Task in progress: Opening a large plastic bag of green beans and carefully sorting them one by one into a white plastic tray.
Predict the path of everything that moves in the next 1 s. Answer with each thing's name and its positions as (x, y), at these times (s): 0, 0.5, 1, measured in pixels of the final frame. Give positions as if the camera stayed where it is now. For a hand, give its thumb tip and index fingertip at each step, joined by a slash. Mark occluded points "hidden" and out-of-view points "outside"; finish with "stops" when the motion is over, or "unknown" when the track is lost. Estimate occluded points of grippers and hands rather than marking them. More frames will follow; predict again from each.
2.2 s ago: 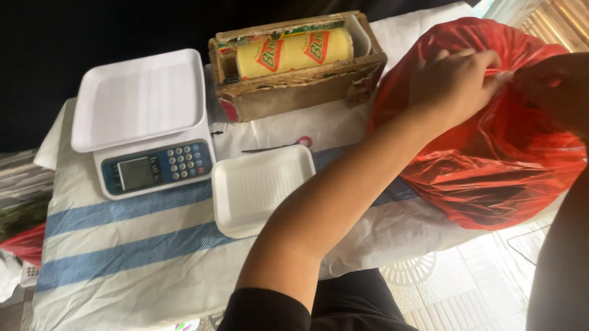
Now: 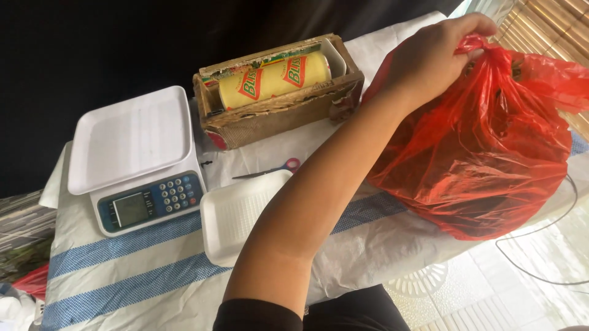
left hand: (481, 51)/(492, 34) (496, 44)/(471, 51) (461, 86)/(466, 54)

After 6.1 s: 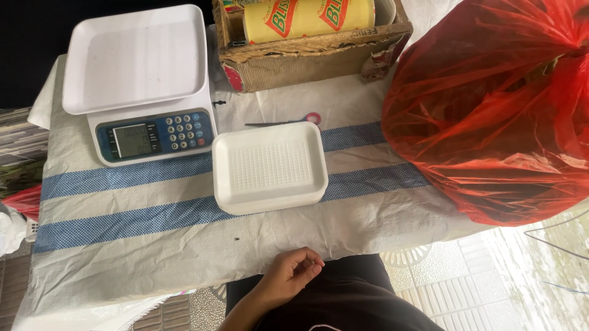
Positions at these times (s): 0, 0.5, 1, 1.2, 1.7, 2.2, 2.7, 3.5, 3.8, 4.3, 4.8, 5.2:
large red plastic bag: (497, 115) (497, 115) (507, 118) (516, 116) (515, 117) (514, 116) (516, 114) (507, 116) (503, 115) (510, 111) (514, 111) (508, 114)
left hand: (320, 268)/(321, 268) (330, 274)/(333, 272) (546, 42)/(548, 23) (582, 41)/outside (574, 45)/(547, 48) (541, 56)/(564, 42) (554, 35)/(567, 28) (529, 42)/(550, 29) (541, 46)/(517, 43) (547, 59)/(532, 69) (565, 57)/(545, 76) (552, 57)/(529, 60)

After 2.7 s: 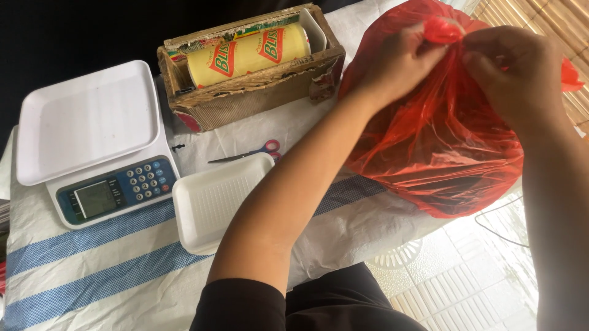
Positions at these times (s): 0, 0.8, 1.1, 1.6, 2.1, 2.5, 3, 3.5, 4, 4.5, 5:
left hand: (454, 41)/(464, 33) (440, 47)/(451, 36) (448, 51)/(429, 51) (452, 63)/(444, 72) (467, 59)/(458, 76) (460, 59)/(441, 64) (453, 68)/(441, 73) (468, 63)/(431, 61) (449, 69)/(435, 72) (435, 51)/(435, 51) (352, 71)/(336, 69)
right hand: (474, 56)/(463, 43) (466, 56)/(463, 51) (453, 72)/(457, 63) (468, 57)/(447, 76) (472, 66)/(458, 80) (461, 74)/(469, 65) (464, 78)/(469, 73) (482, 78)/(473, 73) (464, 84)/(467, 77) (471, 74)/(468, 66) (464, 98)/(465, 71)

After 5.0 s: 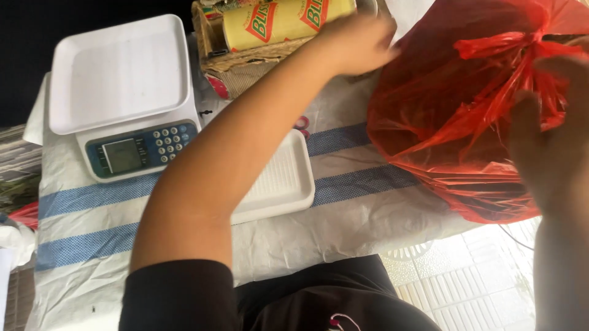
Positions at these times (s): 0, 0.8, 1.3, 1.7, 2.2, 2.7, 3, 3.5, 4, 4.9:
large red plastic bag: (479, 110) (479, 110) (479, 110) (479, 110) (479, 110) (504, 113) (503, 114) (494, 114) (493, 114) (499, 112)
scissors with pink and blue handles: (300, 126) (329, 88) (535, 57) outside outside outside outside outside outside outside
left hand: (399, 50)/(380, 46) (305, 76)/(303, 75) (503, 115)/(547, 137) (507, 136)/(543, 169) (542, 171)/outside (528, 57)/(507, 54) (526, 43)/(524, 37) (508, 41)/(512, 27) (511, 36)/(511, 22) (515, 30)/(516, 29)
right hand: (532, 95)/(542, 63) (424, 167)/(417, 164) (466, 139)/(450, 139) (471, 169)/(475, 92) (517, 138)/(521, 106) outside (588, 84)/outside outside outside outside

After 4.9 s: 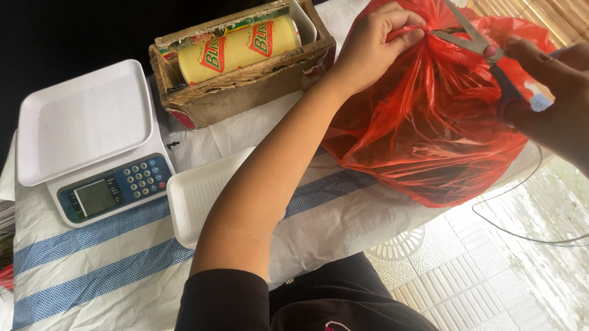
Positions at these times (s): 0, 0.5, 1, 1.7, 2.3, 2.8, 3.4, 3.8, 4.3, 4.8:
large red plastic bag: (431, 103) (436, 106) (429, 104) (430, 106) (430, 105) (435, 104) (449, 104) (448, 108) (442, 107) (435, 108)
scissors with pink and blue handles: (492, 53) (486, 45) (489, 51) (493, 61) (493, 28) (555, 64) (349, 193) (354, 199) stops
left hand: (424, 33)/(425, 33) (420, 24)/(430, 22) (432, 39)/(430, 30) (452, 30)/(447, 7) (447, 21)/(449, 7) (421, 33)/(410, 16) (446, 41)/(428, 36) (429, 49)/(434, 52) (430, 55)/(429, 56) (429, 60)/(416, 60)
right hand: (508, 102)/(513, 41) (509, 101)/(519, 54) unknown

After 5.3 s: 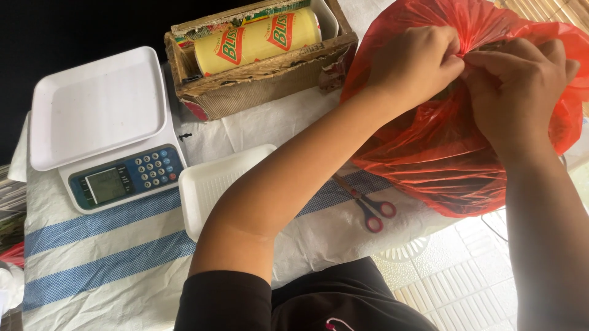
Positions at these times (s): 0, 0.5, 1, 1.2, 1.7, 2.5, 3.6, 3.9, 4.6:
left hand: (451, 60)/(445, 63) (461, 53)/(459, 62) (462, 58)/(457, 51) (460, 58)/(452, 55) (463, 49)/(476, 46) (464, 52)/(459, 52) (462, 59)/(450, 60) (460, 55)/(461, 59) (486, 34)/(455, 41)
right hand: (475, 60)/(465, 59) (476, 63)/(485, 45) (479, 66)/(486, 53) (479, 65)/(485, 59) (479, 55)/(490, 49) (467, 53)/(487, 53) (462, 64)/(482, 57) (466, 61)/(483, 53) (375, 200)/(373, 195)

